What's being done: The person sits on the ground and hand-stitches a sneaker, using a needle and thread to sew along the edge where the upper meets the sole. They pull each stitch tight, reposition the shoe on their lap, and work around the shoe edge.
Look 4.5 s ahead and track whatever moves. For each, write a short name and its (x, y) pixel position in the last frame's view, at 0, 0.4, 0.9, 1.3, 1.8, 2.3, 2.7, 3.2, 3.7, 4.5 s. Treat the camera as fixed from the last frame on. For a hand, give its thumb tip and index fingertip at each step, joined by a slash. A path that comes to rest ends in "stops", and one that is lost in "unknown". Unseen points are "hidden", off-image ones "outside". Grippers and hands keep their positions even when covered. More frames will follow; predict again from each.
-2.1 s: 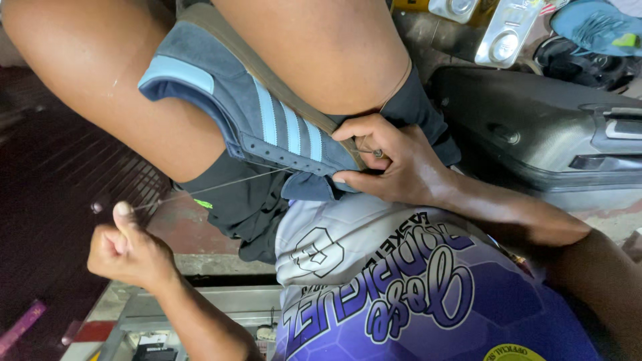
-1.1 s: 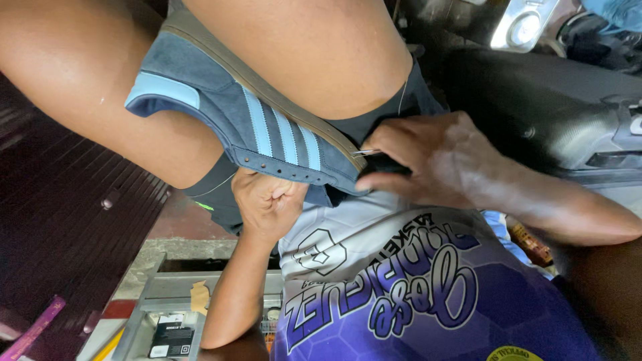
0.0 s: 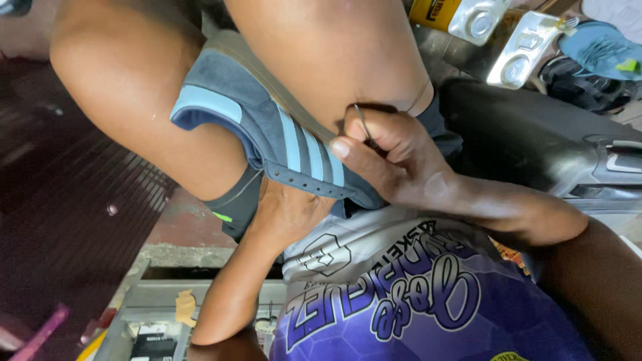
blue suede sneaker with light blue stripes: (273, 132) (281, 130) (273, 131) (275, 129) (280, 136) (276, 134) (283, 135) (286, 131) (279, 133) (280, 129)
stitching awl with hooked needle: (365, 128) (469, 116) (371, 175) (371, 176) (377, 173) (380, 172) (383, 170) (385, 166) (375, 170) (380, 166)
thin stitching thread: (239, 191) (394, 149) (374, 143) (375, 144) (381, 148) (254, 202) (264, 202) (289, 207) (388, 141) (384, 141)
left hand: (338, 183)/(330, 172) (355, 183)/(341, 172) (340, 182)/(337, 180) (342, 182)/(338, 181) (354, 183)/(349, 178) (353, 181)/(348, 178) (213, 208)/(216, 213) (254, 220)/(262, 220) (331, 185)/(327, 190) (342, 186)/(339, 183)
right hand: (334, 151)/(360, 162) (475, 124)/(452, 120) (405, 179)/(380, 167) (408, 185)/(379, 166) (412, 191)/(377, 167) (381, 180)/(382, 174) (392, 173)/(396, 168) (391, 175)/(392, 163) (387, 186)/(388, 171) (390, 178)/(420, 166)

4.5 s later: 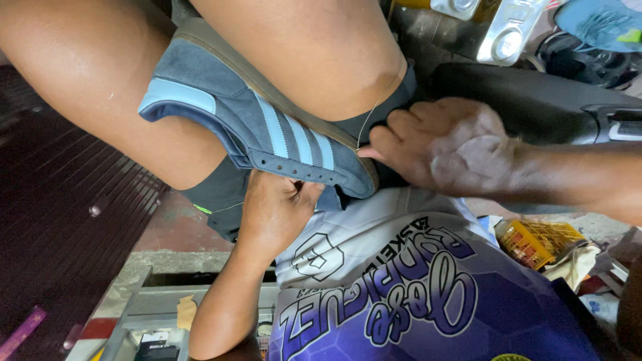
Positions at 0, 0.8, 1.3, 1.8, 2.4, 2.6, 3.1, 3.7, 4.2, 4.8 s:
stitching awl with hooked needle: (361, 150) (399, 156) (383, 157) hidden hidden hidden hidden hidden (375, 160) (368, 130)
thin stitching thread: (365, 124) (388, 140) (373, 161) (370, 126) (366, 170) (375, 148) (223, 196) (365, 149) (361, 161) (221, 187)
left hand: (324, 176)/(321, 173) (378, 164)/(376, 150) (331, 178)/(344, 129) (382, 190)/(335, 105) (336, 194)/(327, 162) (265, 192)/(255, 190) (142, 207)/(151, 252) (320, 177)/(310, 160) (308, 180)/(299, 187) (327, 179)/(318, 163)
right hand: (373, 163)/(405, 148) (410, 161)/(463, 141) (376, 175)/(380, 157) (424, 95)/(433, 90) (383, 162)/(367, 134) (413, 151)/(391, 115) (342, 183)/(341, 136) (387, 204)/(366, 115) (371, 178)/(386, 161) (349, 149)/(368, 160)

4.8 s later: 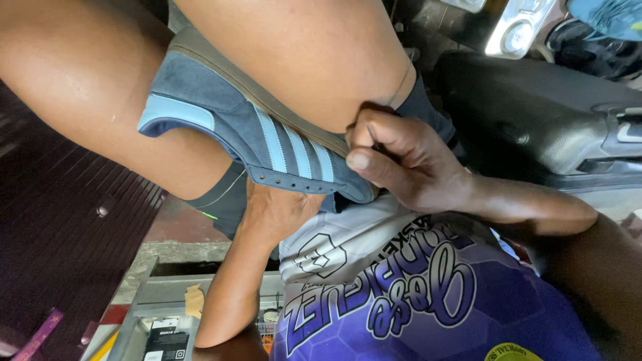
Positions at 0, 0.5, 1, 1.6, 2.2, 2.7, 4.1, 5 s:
stitching awl with hooked needle: (373, 136) (355, 109) (435, 100) (361, 146) (359, 156) (348, 159) (359, 149) (354, 154)
thin stitching thread: (227, 193) (221, 191) (381, 117) (401, 104) (373, 123) (368, 121) (249, 196) (222, 214)
left hand: (331, 179)/(322, 163) (328, 175)/(319, 162) (339, 168)/(329, 162) (328, 175)/(322, 180) (329, 175)/(324, 176) (331, 173)/(323, 175) (183, 213)/(191, 217) (292, 172)/(292, 171)
right hand: (354, 157)/(373, 166) (317, 134)/(350, 144) (451, 105)/(432, 97) (404, 146)/(376, 135) (399, 162)/(374, 149) (385, 165)/(358, 150) (371, 149)/(378, 144) (367, 162)/(372, 150)

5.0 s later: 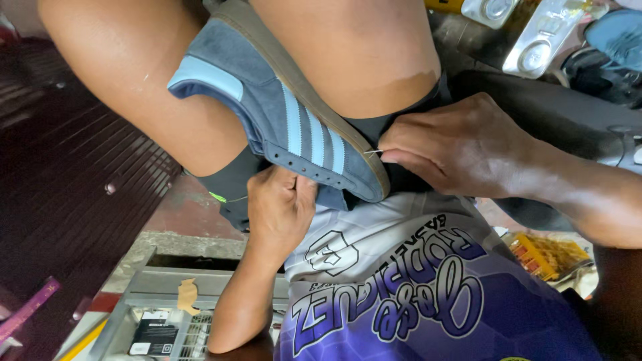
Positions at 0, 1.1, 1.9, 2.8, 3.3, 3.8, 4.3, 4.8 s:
stitching awl with hooked needle: (376, 151) hidden (419, 153) (363, 160) hidden hidden hidden hidden
thin stitching thread: (235, 200) (236, 202) (410, 140) (265, 193) (366, 139) (388, 150) (246, 178) (379, 150)
left hand: (310, 165)/(310, 165) (334, 170)/(328, 169) (396, 165)/(391, 147) (396, 186)/(364, 98) (393, 184)/(350, 95) (293, 187)/(280, 197) (144, 187)/(149, 228) (332, 173)/(322, 161)
right hand: (389, 161)/(395, 149) (389, 165)/(397, 154) (433, 154)/(477, 145) (375, 156)/(384, 146) (449, 143)/(434, 114) (396, 188)/(391, 131) (358, 182)/(360, 135) (393, 204)/(375, 116)

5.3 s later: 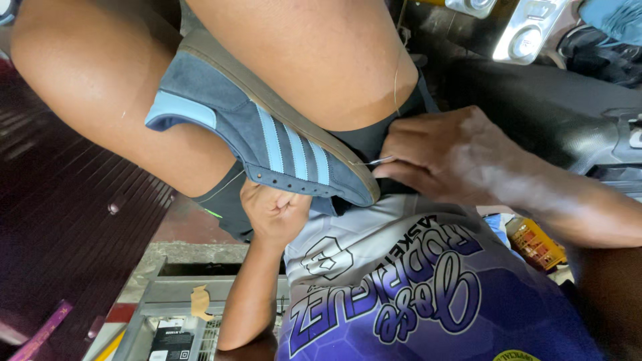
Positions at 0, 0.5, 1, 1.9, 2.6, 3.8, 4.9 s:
blue suede sneaker with light blue stripes: (257, 130) (258, 131) (262, 131) (223, 119) (231, 129) (234, 125) (236, 124)
stitching awl with hooked needle: (377, 161) (403, 115) (313, 118) (358, 143) (330, 158) stops
thin stitching thread: (363, 163) (226, 187) (218, 186) (334, 129) (334, 128) (336, 138) (332, 139)
left hand: (303, 180)/(295, 187) (328, 183)/(323, 168) (329, 173)/(317, 171) (294, 162)/(289, 168) (299, 171)/(296, 175) (174, 214)/(184, 214) (290, 174)/(286, 185)
right hand: (376, 182)/(390, 158) (386, 148)/(399, 165) (300, 147)/(336, 151) (378, 151)/(362, 130) (374, 170)/(337, 147) (350, 159)/(357, 151) (344, 169)/(352, 151)

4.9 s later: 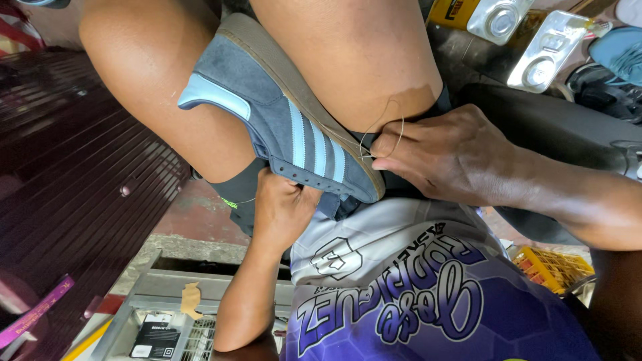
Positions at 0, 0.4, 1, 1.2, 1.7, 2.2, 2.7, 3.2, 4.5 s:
stitching awl with hooked needle: (370, 155) (393, 145) (431, 127) (411, 170) (402, 179) (393, 188) hidden hidden hidden
thin stitching thread: (365, 142) (358, 140) (394, 140) (382, 148) (351, 188) (370, 191) (378, 111) (370, 166) (368, 158)
left hand: (324, 170)/(317, 181) (327, 173)/(316, 184) (300, 184)/(298, 180) (337, 196)/(327, 196) (333, 204)/(333, 186) (364, 201)/(356, 154) (384, 199)/(328, 131) (298, 198)/(293, 185) (326, 175)/(318, 171)
right hand: (378, 167)/(387, 152) (388, 167)/(389, 158) (442, 137)/(509, 114) (428, 173)/(490, 151) (385, 196)/(357, 154) (398, 200)/(397, 185) (478, 45)/(479, 28) (399, 175)/(382, 144) (368, 208)/(352, 136)

